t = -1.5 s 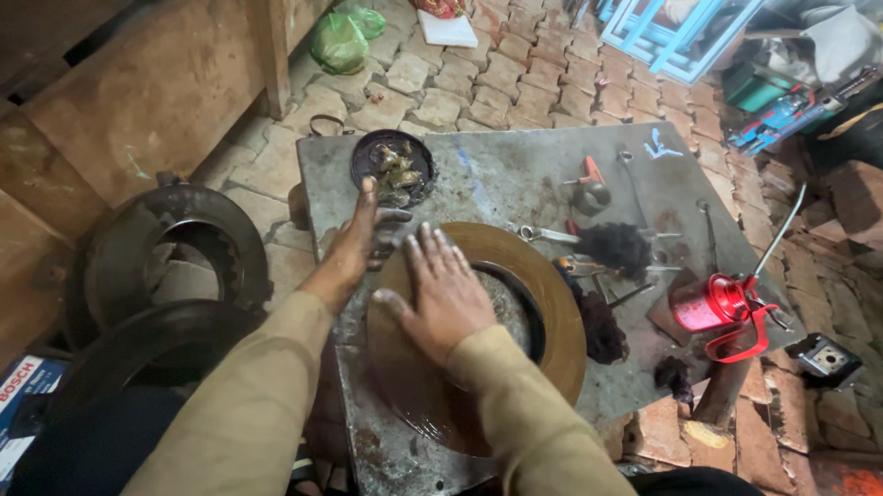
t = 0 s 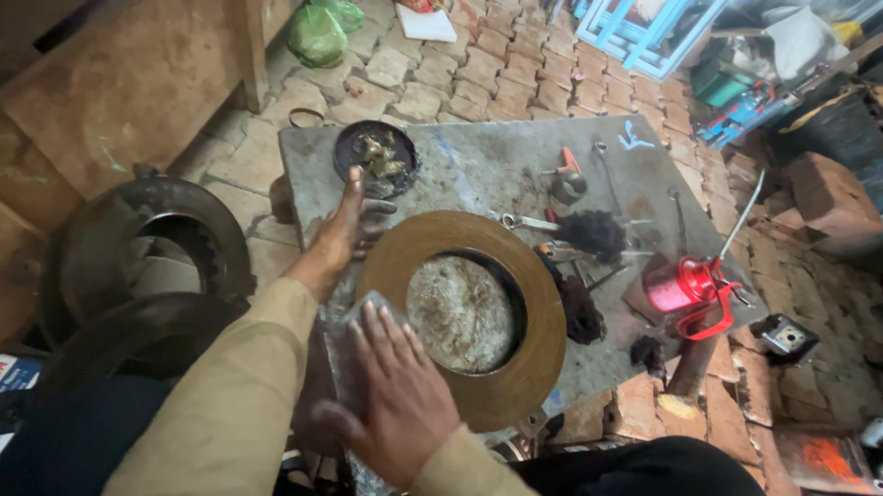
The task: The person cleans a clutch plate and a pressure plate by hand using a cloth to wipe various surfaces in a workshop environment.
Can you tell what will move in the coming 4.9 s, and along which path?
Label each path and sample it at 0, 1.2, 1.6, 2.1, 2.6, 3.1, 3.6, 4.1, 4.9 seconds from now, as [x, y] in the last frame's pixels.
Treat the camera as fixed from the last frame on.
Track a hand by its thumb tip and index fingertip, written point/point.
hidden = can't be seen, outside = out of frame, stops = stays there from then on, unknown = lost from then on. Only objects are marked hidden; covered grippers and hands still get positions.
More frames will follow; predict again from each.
small grey abrasive pad: [373, 316] [526, 355] [392, 328] [449, 226] [541, 324] [399, 348] [436, 223] [536, 303] [369, 285]
right hand: [324, 410]/[364, 319] [474, 409]/[532, 350] [365, 410]/[389, 335] [409, 274]/[448, 219] [500, 371]/[541, 321] [399, 380]/[394, 355] [396, 277]/[434, 218] [490, 349]/[537, 299] [371, 344]/[362, 298]

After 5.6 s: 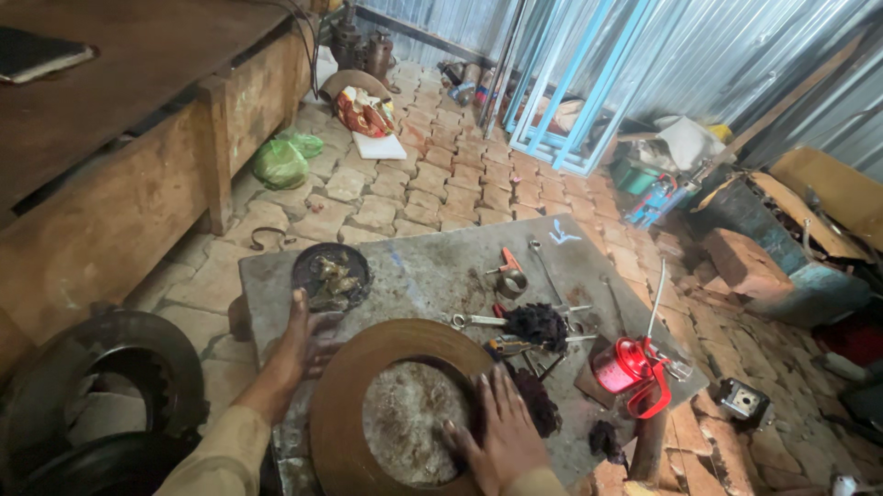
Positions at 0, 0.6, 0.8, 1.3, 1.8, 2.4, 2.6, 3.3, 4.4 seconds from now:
small grey abrasive pad: [493, 376] [358, 462] [322, 405] [457, 343] outside [381, 339] [446, 337] [484, 456] outside
left hand: [294, 295]/[338, 316] [294, 294]/[325, 312] [292, 293]/[335, 313] [287, 297]/[334, 313] [289, 297]/[331, 306] [281, 299]/[314, 299] [285, 291]/[329, 310] [284, 280]/[343, 305] [180, 263]/[223, 263]
right hand: [453, 426]/[489, 373] outside/[334, 466] [314, 476]/[317, 410] [421, 392]/[456, 341] outside [349, 398]/[379, 334] [418, 389]/[445, 331] outside/[483, 459] outside

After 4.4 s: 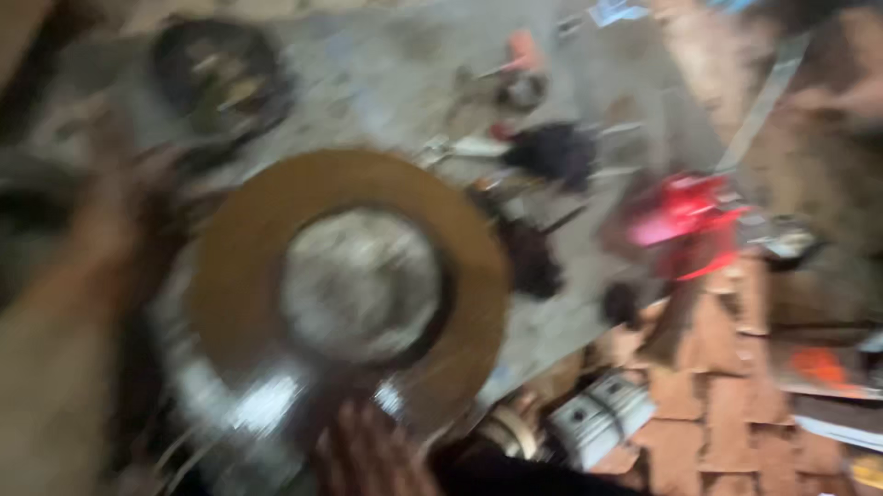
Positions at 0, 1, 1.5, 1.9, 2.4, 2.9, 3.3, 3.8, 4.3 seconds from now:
small grey abrasive pad: [356, 416] [499, 209] [453, 345] [375, 233] [536, 260] [378, 300] [451, 175] [530, 300] [352, 275]
left hand: [162, 81]/[232, 92] [302, 121]/[378, 169] [331, 126]/[399, 169] [294, 131]/[363, 167] [297, 121]/[369, 163] [294, 130]/[374, 164] [292, 132]/[369, 165] [290, 116]/[360, 135] [289, 141]/[363, 160]
right hand: [349, 453]/[352, 392] [445, 266]/[492, 201] [396, 437]/[437, 351] [331, 313]/[370, 232] [486, 317]/[535, 256] [347, 407]/[376, 303] [409, 230]/[445, 171] [488, 371]/[534, 297] [338, 376]/[356, 276]

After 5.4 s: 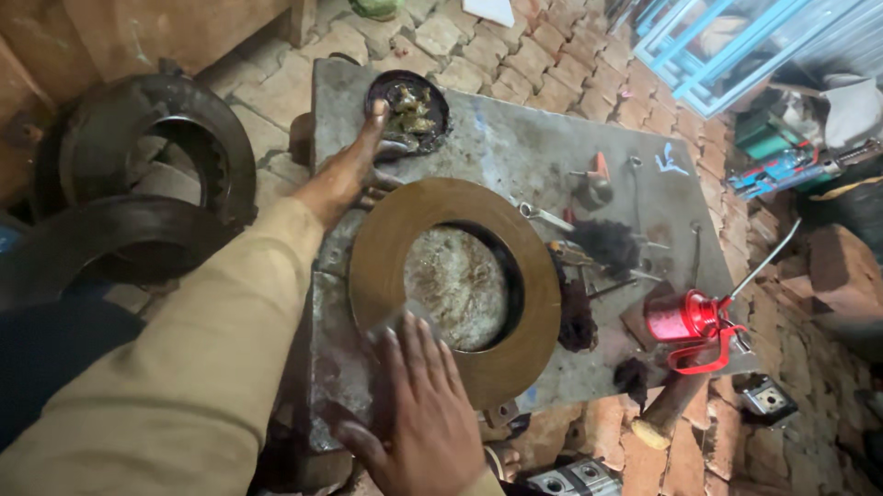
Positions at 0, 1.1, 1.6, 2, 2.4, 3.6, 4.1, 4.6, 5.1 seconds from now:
small grey abrasive pad: [403, 327] [508, 341] [386, 246] [483, 200] [525, 308] [523, 243] [471, 361] [402, 232] [528, 241]
left hand: [374, 108]/[401, 135] [383, 107]/[415, 150] [375, 108]/[397, 130] [373, 108]/[407, 153] [380, 113]/[409, 152] [383, 117]/[408, 157] [391, 112]/[397, 145] [384, 113]/[411, 154] [384, 114]/[409, 155]
right hand: [340, 433]/[401, 334] [450, 398]/[512, 342] [341, 326]/[383, 245] [441, 243]/[483, 195] [477, 364]/[529, 306] [483, 284]/[527, 240] [412, 434]/[475, 359] [362, 304]/[401, 230] [488, 284]/[530, 237]

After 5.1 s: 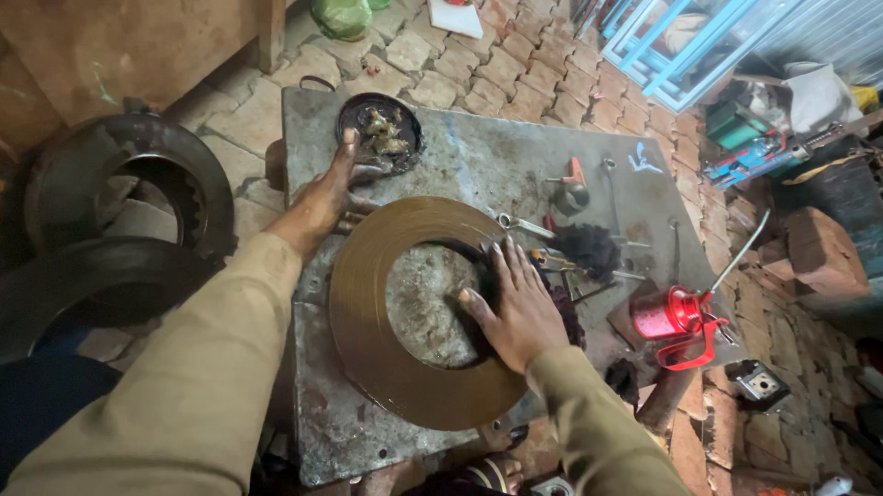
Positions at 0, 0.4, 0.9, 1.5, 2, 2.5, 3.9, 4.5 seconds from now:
small grey abrasive pad: [499, 248] [514, 308] [396, 352] [432, 213] [523, 275] [440, 364] [512, 337] [366, 273]
left hand: [343, 137]/[376, 175] [342, 138]/[375, 173] [345, 138]/[371, 171] [335, 138]/[371, 174] [341, 142]/[366, 177] [348, 137]/[359, 166] [350, 141]/[370, 169] [348, 144]/[368, 178]
right hand: [464, 294]/[502, 244] [473, 358]/[515, 307] [331, 457]/[397, 356] [391, 259]/[435, 207] [485, 315]/[526, 274] [390, 452]/[441, 361] [474, 401]/[510, 337] [324, 362]/[366, 277]

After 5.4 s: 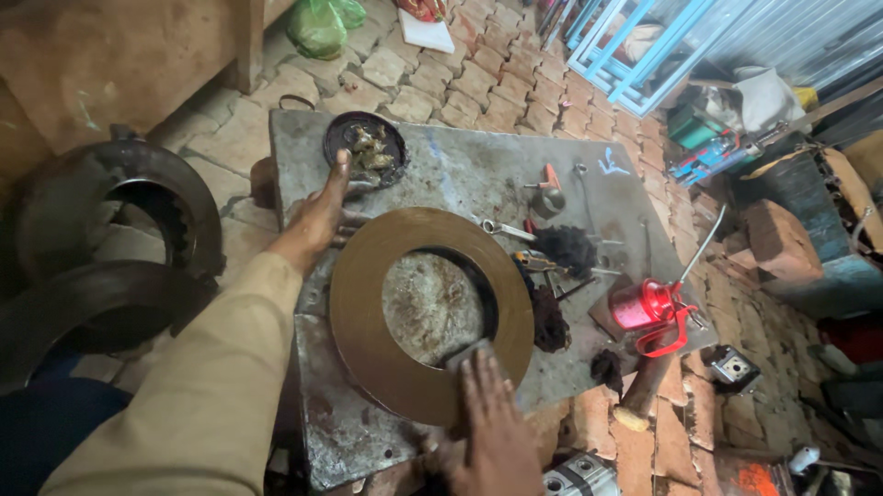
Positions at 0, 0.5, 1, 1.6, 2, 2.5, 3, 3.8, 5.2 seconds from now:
small grey abrasive pad: [472, 358] [361, 297] [469, 235] [438, 368] [351, 301] [446, 233] [508, 301] [357, 311] [430, 369]
right hand: [432, 434]/[475, 361] [329, 390]/[359, 300] [437, 278]/[470, 234] [397, 449]/[439, 368] [321, 404]/[347, 309] [410, 274]/[446, 227] [470, 347]/[508, 301] [328, 416]/[357, 321] [373, 463]/[428, 370]

